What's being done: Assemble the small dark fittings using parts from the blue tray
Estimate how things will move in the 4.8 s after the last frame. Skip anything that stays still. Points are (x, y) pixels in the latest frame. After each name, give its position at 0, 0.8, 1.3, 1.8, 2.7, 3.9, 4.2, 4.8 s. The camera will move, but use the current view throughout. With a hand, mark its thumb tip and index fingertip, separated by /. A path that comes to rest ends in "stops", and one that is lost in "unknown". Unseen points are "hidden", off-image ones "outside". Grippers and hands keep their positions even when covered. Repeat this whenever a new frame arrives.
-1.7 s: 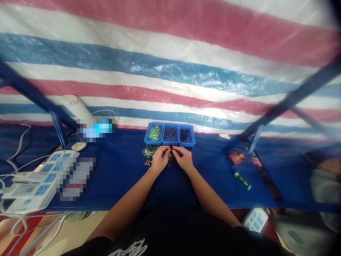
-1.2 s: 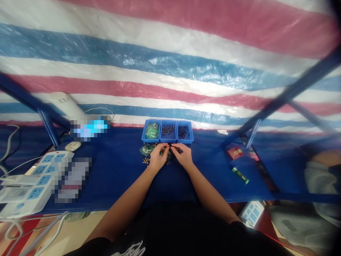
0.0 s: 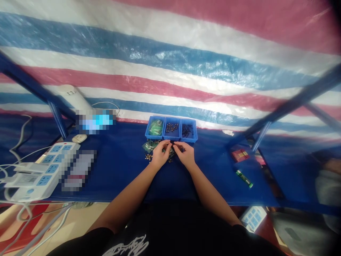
bunch of small dark components: (181, 149) (183, 148) (188, 145) (190, 144) (183, 149) stops
left hand: (170, 146)/(169, 141) (171, 147)/(168, 141) (169, 146)/(169, 141) (172, 148)/(167, 156) (171, 148)/(166, 157) (173, 150)/(174, 148) (172, 150)/(172, 151) (173, 149)/(175, 147)
right hand: (176, 146)/(174, 144) (177, 146)/(175, 143) (183, 142)/(182, 140) (186, 141)/(184, 139) (180, 148)/(178, 146) (174, 147)/(176, 145) (173, 148)/(176, 147) (177, 146)/(176, 147)

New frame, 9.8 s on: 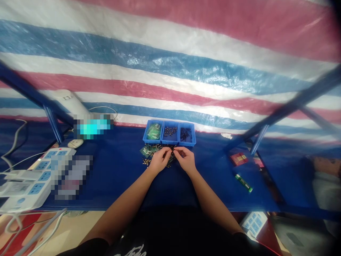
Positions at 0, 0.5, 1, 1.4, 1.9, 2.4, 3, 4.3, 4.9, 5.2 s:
right hand: (176, 152)/(174, 149) (176, 152)/(174, 149) (176, 152)/(174, 149) (176, 152)/(175, 149) (176, 152)/(175, 149) (182, 148)/(181, 145) (184, 147)/(182, 145) (176, 152)/(174, 150) stops

